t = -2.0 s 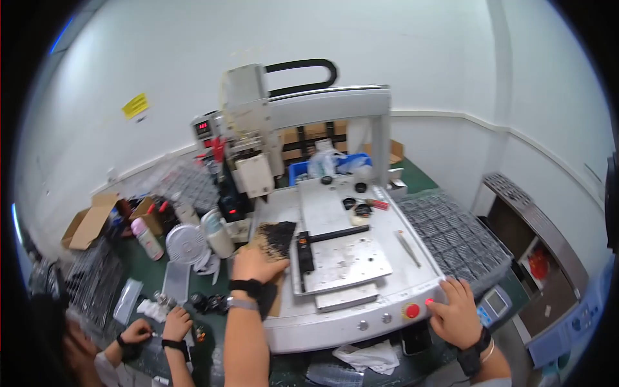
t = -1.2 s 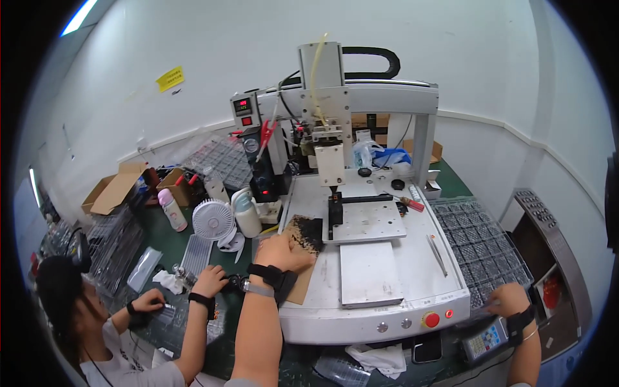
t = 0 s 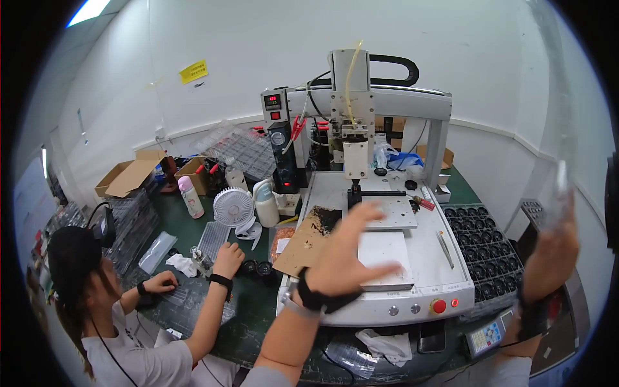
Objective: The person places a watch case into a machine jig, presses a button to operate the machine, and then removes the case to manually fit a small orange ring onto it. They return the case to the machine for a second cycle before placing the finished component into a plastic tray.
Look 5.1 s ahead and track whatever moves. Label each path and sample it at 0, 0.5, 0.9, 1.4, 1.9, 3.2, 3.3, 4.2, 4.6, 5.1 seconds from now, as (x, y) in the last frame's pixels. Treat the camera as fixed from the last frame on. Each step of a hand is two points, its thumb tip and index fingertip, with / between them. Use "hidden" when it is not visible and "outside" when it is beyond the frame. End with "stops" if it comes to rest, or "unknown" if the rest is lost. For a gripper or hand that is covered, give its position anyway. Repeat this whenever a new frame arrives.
clear plastic blister tray: (559, 135) (254, 113) (123, 103) (172, 124) (222, 144) (238, 149) stops
black watch case: (355, 198) (355, 198) (355, 198) (355, 198) (355, 198) (355, 216) stops
left hand: (394, 269)/(383, 218) (213, 232)/(186, 202) (132, 212)/(114, 196) (184, 173)/(170, 169) (234, 157)/(237, 165) (351, 241)/(344, 220) (351, 241)/(345, 222) (359, 232)/(355, 206) stops
right hand: (549, 225)/(552, 199) (425, 346)/(429, 344) (461, 325)/(463, 321) (477, 343)/(480, 338) (453, 351)/(456, 346) (360, 242)/(358, 208) (360, 241)/(358, 208) (371, 227)/(363, 206) (368, 215)/(358, 213) (364, 206)/(355, 193)

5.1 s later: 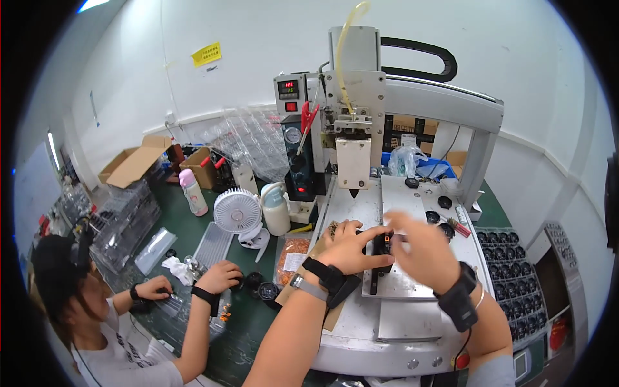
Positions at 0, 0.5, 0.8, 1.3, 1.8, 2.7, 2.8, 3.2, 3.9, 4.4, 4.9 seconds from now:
glue-stained cardboard piece: (327, 276) (331, 272) (334, 270) (333, 270) (336, 265) (337, 259) (335, 258) (329, 250) (334, 271) (327, 270) (324, 268)
left hand: (386, 265)/(380, 232) (356, 259)/(340, 221) (353, 274)/(330, 230) (348, 264)/(321, 226) (354, 260)/(324, 228) (355, 251)/(327, 224) (354, 251)/(323, 222) (344, 244)/(317, 219) (364, 265)/(342, 236) (368, 277)/(350, 250) (371, 281)/(353, 262)
right hand: (398, 240)/(387, 223) outside/(402, 373) outside/(413, 360) outside/(414, 360) outside/(416, 363) (392, 386)/(419, 360) (389, 386)/(416, 360) (432, 386)/(442, 367) (471, 377)/(482, 353) (392, 261)/(399, 239) (386, 257)/(390, 239)

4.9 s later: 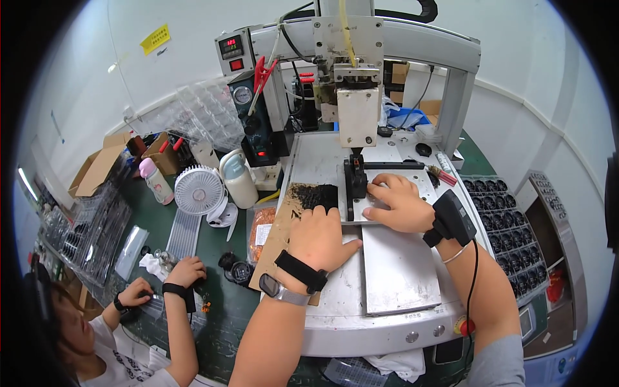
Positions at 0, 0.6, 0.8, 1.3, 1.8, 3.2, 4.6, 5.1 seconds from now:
black watch case: (359, 178) (359, 178) (359, 178) (359, 178) (359, 178) (376, 211) hidden (106, 309)
black watch case: hidden hidden hidden hidden hidden hidden (504, 251) (359, 197)
left hand: (354, 245)/(331, 224) (357, 241)/(331, 223) (356, 243)/(331, 223) (344, 238)/(334, 219) (358, 211)/(341, 189) (381, 241)/(360, 233) (284, 341)/(267, 320) (372, 224)/(342, 160)
right hand: (368, 215)/(370, 194) (368, 212)/(367, 186) (367, 212)/(366, 186) (368, 214)/(370, 192) (370, 207)/(369, 181) (390, 212)/(370, 205) (508, 259)/(510, 247) (364, 181)/(369, 180)

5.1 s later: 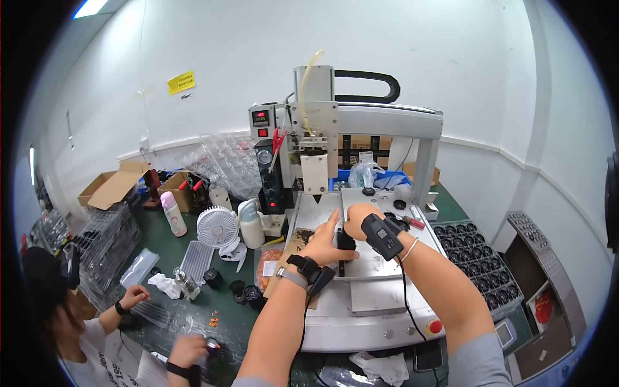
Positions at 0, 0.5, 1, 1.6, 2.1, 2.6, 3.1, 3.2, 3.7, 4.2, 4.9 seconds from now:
glue-stained cardboard piece: (298, 264) (298, 264) (298, 264) (298, 264) (298, 264) (298, 264) (290, 266) (289, 267) (285, 264) (301, 264) (289, 263)
left hand: (355, 256)/(333, 210) (357, 255)/(336, 214) (357, 256)/(340, 217) (355, 257)/(338, 218) (348, 267)/(340, 224) (342, 261)/(337, 230) (297, 261)/(285, 233) (302, 263)/(286, 235) (294, 257)/(273, 233) (317, 259)/(291, 240) (296, 252)/(281, 239)
right hand: (349, 225)/(353, 225) (345, 231)/(352, 223) (344, 227)/(354, 224) (357, 235)/(352, 234) (398, 316)/(389, 297) (387, 349)/(386, 335) (379, 356)/(376, 349) (381, 357)/(375, 348) (382, 356)/(379, 346) (390, 354)/(386, 345) (463, 360)/(476, 349)

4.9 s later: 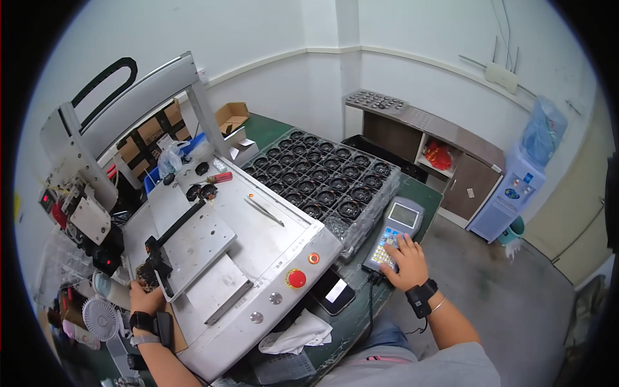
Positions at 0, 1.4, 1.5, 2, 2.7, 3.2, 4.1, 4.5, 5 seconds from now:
glue-stained cardboard piece: (160, 302) (159, 303) (158, 304) (167, 295) (159, 297) (158, 288) (158, 279) (158, 279) hidden
left hand: (157, 286)/(140, 285) (155, 288)/(136, 281) (156, 290)/(136, 282) (170, 281)/(139, 282) (163, 283)/(132, 285) (166, 276)/(128, 273) (167, 272)/(129, 265) (167, 272)/(130, 265) unknown
right hand: (382, 266)/(387, 247) (390, 271)/(391, 248) (387, 270)/(389, 248) (295, 330)/(275, 316) (294, 318)/(279, 304) (295, 319)/(282, 306) stops

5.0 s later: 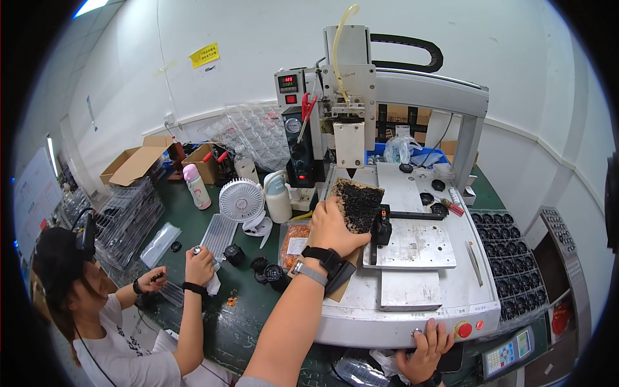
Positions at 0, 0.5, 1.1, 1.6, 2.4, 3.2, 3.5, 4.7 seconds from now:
glue-stained cardboard piece: hidden hidden (348, 232) (338, 237) (326, 250) stops
right hand: (406, 351)/(416, 336) (408, 351)/(417, 337) (423, 354)/(435, 335) (471, 349)/(484, 325) unknown

